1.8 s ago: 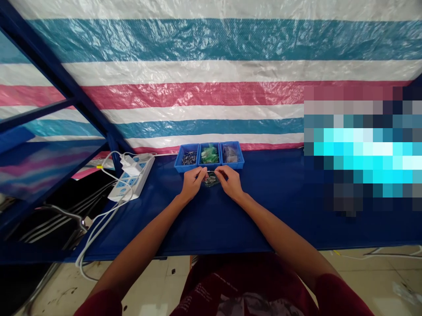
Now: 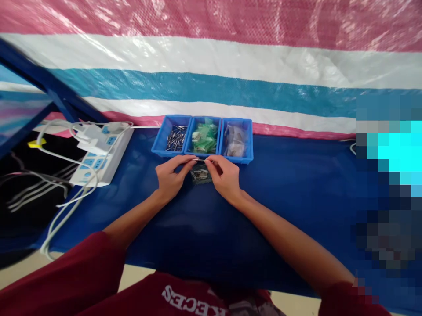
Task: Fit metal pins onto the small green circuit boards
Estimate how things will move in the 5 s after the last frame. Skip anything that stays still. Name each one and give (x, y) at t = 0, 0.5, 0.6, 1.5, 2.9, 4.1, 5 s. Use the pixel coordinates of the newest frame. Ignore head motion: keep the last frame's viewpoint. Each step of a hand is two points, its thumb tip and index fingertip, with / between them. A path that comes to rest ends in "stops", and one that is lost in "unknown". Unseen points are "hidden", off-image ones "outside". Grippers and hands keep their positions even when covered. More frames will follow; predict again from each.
thin metal pin: (201, 159) (200, 160) (198, 160) (206, 169) (203, 171) (205, 171) hidden
left hand: (194, 161)/(195, 158) (192, 159)/(193, 159) (192, 161)/(193, 160) (200, 166)/(202, 168) (196, 172)/(198, 164) (198, 175)/(202, 169) (171, 153)/(174, 148)
right hand: (207, 160)/(203, 163) (206, 161)/(202, 163) (205, 161)/(202, 164) (213, 170)/(210, 171) (209, 176)/(206, 176) (216, 173)/(210, 167) (212, 170)/(210, 167)

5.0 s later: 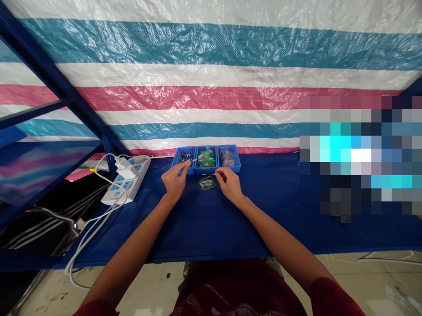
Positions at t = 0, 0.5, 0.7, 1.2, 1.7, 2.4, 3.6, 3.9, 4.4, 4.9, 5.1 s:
small clear green plastic bag: (207, 183) (207, 185) (207, 183) (209, 178) (209, 175) (210, 175) (205, 163) (209, 159) hidden hidden hidden
left hand: (190, 165)/(191, 162) (206, 179)/(206, 179) (203, 175)/(204, 176) (207, 178)/(206, 179) (207, 175)/(204, 168) (207, 177)/(206, 175) (200, 168)/(199, 168) (204, 158)/(208, 158) (203, 164)/(206, 163) (207, 178)/(207, 179) (205, 179)/(204, 176)
right hand: (216, 174)/(214, 174) (210, 190)/(209, 183) (212, 186)/(210, 187) (214, 176)/(213, 174) (216, 174)/(211, 175) (216, 174)/(214, 176) (219, 172)/(215, 173) (221, 172)/(217, 173) (221, 177)/(220, 177) (217, 178)/(215, 180) (216, 178)/(214, 180)

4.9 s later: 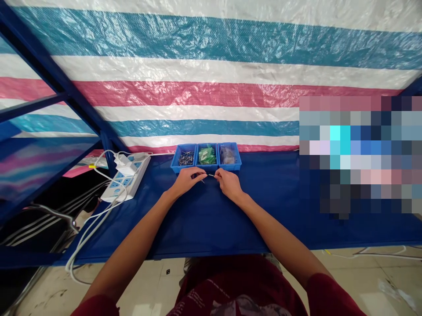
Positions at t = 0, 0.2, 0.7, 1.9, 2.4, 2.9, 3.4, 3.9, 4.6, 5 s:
left hand: (207, 175)/(207, 176) (205, 177)/(204, 174) (208, 178)/(206, 178) (204, 175)/(202, 178) (206, 175)/(205, 174) (208, 173)/(207, 171) (207, 171)/(206, 172) (207, 172)/(209, 170) (192, 160)/(194, 156) (202, 172)/(205, 172)

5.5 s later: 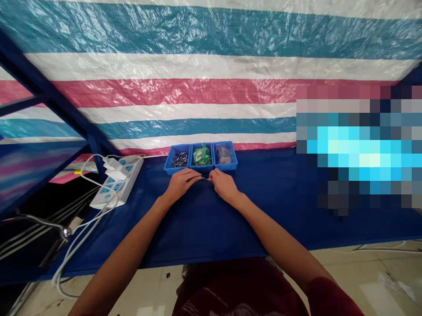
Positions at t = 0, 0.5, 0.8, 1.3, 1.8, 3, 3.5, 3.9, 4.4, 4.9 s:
thin metal pin: (206, 178) (204, 176) (204, 176) (205, 177) (205, 177) (206, 177) (205, 176) (205, 176) (203, 167) (205, 168)
left hand: (201, 178)/(202, 177) (200, 175)/(200, 177) (200, 175)/(201, 177) (202, 178)/(202, 179) (202, 178)/(202, 179) (202, 179)/(203, 179) (200, 177)/(202, 179) (200, 176)/(202, 179) (201, 169)/(200, 172) (202, 170)/(203, 169)
right hand: (210, 178)/(211, 179) (208, 177)/(208, 178) (209, 177)/(208, 177) (209, 177)/(208, 178) (209, 178)/(207, 178) (209, 178)/(207, 178) (210, 176)/(207, 176) (209, 176)/(208, 177) (207, 168)/(206, 172) (210, 170)/(206, 172)

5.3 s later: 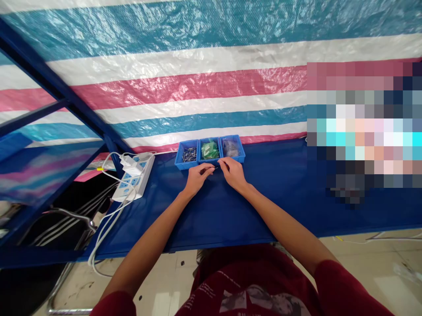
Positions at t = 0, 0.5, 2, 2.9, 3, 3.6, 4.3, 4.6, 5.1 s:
left hand: (214, 168)/(214, 168) (213, 166)/(210, 164) (209, 164)/(209, 167) (203, 172)/(203, 173) (203, 173)/(203, 173) (204, 171)/(205, 174) (208, 168)/(209, 170) stops

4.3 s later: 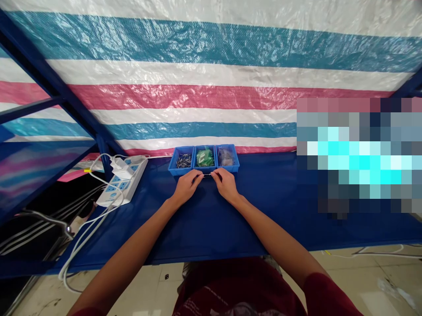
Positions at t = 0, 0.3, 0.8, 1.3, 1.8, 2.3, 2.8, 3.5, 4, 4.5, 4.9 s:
left hand: (203, 176)/(203, 177) (204, 176)/(204, 178) (202, 173)/(202, 178) (202, 173)/(204, 172) (201, 173)/(202, 176) (206, 175)/(205, 173) (203, 175)/(205, 174) (189, 159)/(188, 150) (202, 178)/(202, 180) (200, 178)/(201, 179) (203, 176)/(204, 176)

